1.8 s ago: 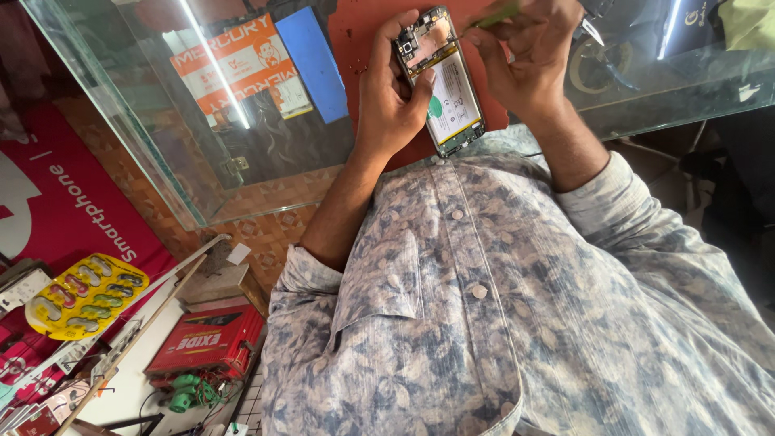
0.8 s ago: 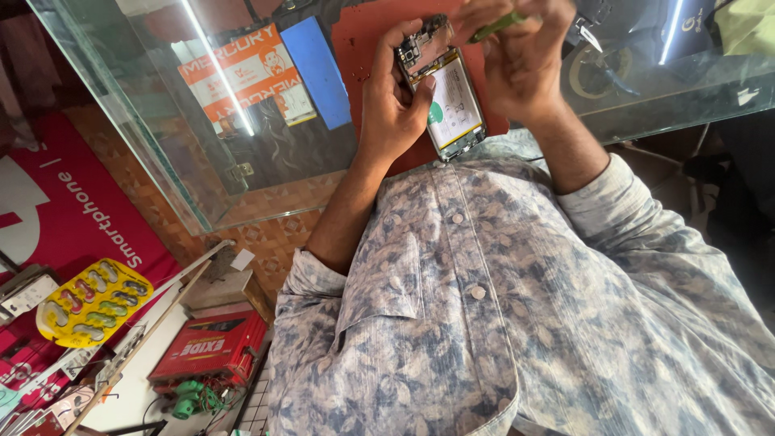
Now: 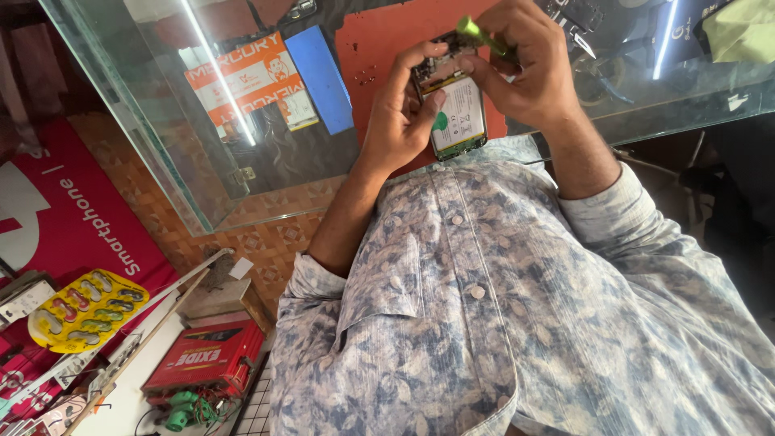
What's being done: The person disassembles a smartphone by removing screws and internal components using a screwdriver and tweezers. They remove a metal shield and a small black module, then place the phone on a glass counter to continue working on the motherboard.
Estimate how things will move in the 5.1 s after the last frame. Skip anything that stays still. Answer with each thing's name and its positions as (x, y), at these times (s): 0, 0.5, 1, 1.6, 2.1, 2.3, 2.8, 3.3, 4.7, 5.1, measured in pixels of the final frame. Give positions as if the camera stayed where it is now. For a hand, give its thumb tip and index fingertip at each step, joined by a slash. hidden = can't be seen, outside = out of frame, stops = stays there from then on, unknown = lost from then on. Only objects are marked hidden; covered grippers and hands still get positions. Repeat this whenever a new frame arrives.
opened smartphone body: (452, 99) (445, 97) (443, 102) (448, 113) (448, 121) (448, 121) (448, 119) (449, 119) (431, 89) (423, 74)
green screwdriver: (487, 39) (527, 14) (502, 136) (532, 150) (543, 153) (546, 156) (548, 161) (544, 158) hidden hidden
phone motherboard with copper shield: (442, 61) (465, 26) (456, 97) (469, 111) (471, 119) (472, 123) (475, 128) (476, 129) (445, 87) (433, 82)
left hand: (445, 92)/(436, 46) (440, 88)/(405, 24) (422, 107)/(403, 56) (434, 126)/(407, 73) (436, 143)/(407, 90) (436, 146)/(398, 85) (437, 144)/(367, 64) (437, 147)/(371, 65) (418, 73)/(416, 20) (436, 71)/(403, 24)
right hand: (467, 50)/(479, 27) (496, 28)/(502, 20) (475, 106)/(491, 105) (490, 124)/(521, 111) (498, 137)/(527, 117) (500, 141)/(529, 123) (505, 136)/(531, 129) (510, 130)/(527, 125) (629, 24)/(627, 13) (620, 152)/(611, 151)

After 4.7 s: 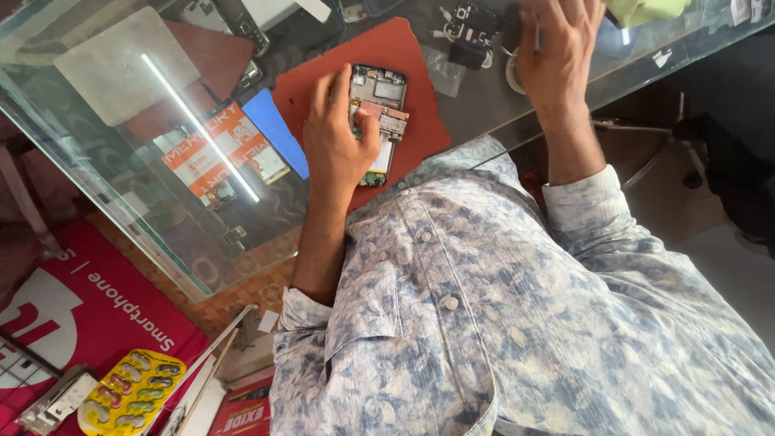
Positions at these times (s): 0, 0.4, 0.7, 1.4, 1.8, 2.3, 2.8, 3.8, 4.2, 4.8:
opened smartphone body: (373, 124) (360, 114) (365, 108) (367, 98) (364, 96) (364, 122) stops
phone motherboard with copper shield: (383, 120) (369, 120) (373, 113) (372, 100) (372, 102) (371, 121) stops
masking tape roll: (523, 70) (523, 70) (523, 70) (522, 56) (532, 115) (468, 159) (395, 143) (385, 149) (389, 155) (397, 158)
left hand: (362, 111)/(346, 67) (376, 106)/(335, 73) (371, 106)/(339, 75) (363, 112)/(346, 89) (378, 119)/(366, 98) (459, 198)/(450, 152) (430, 176)/(420, 164) (417, 169)/(413, 155) (424, 167)/(416, 166) (421, 170)/(416, 183)
right hand: (540, 22)/(533, 14) (576, 133)/(568, 134) (545, 76)/(550, 65) (513, 80)/(515, 70) (520, 127)/(519, 117) (504, 171)/(488, 162) (430, 155)/(445, 137) (428, 161)/(429, 144) (432, 164)/(439, 158) (438, 172)/(451, 168)

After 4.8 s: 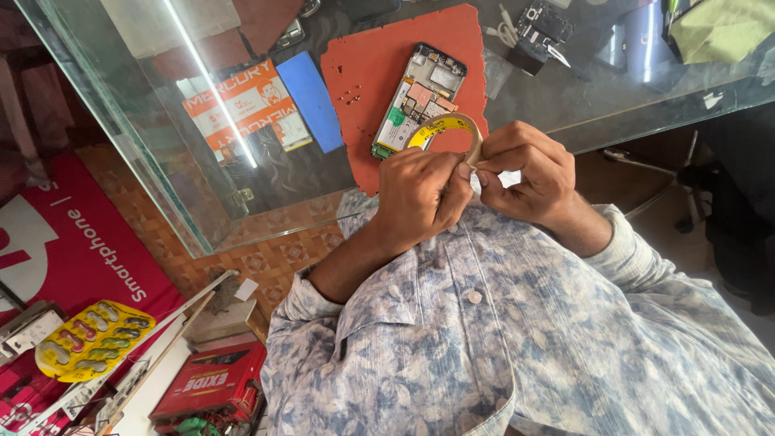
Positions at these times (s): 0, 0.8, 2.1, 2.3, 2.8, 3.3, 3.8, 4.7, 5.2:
masking tape roll: (443, 144) (530, 109) (620, 27) stops
small piece of masking tape: hidden hidden (462, 124) (465, 123) (465, 137) (452, 115) (465, 117) (469, 119) (453, 101)
small piece of masking tape: hidden hidden hidden hidden hidden (503, 93) (510, 92) (520, 82) (499, 47)
left hand: (461, 161)/(452, 174) (439, 145)/(440, 117) (459, 131)/(453, 118) (460, 131)/(456, 126) (461, 140)/(455, 142) (440, 128)/(452, 119) (456, 135)/(455, 96) (432, 116)/(424, 90) (435, 123)/(417, 89)
right hand: (477, 167)/(491, 164) (543, 128)/(599, 88) (484, 147)/(471, 125) (474, 136)/(478, 115) (465, 141)/(476, 134) (477, 133)/(512, 93) (474, 122)/(517, 89) (472, 126)/(521, 92) (455, 103)/(506, 47)

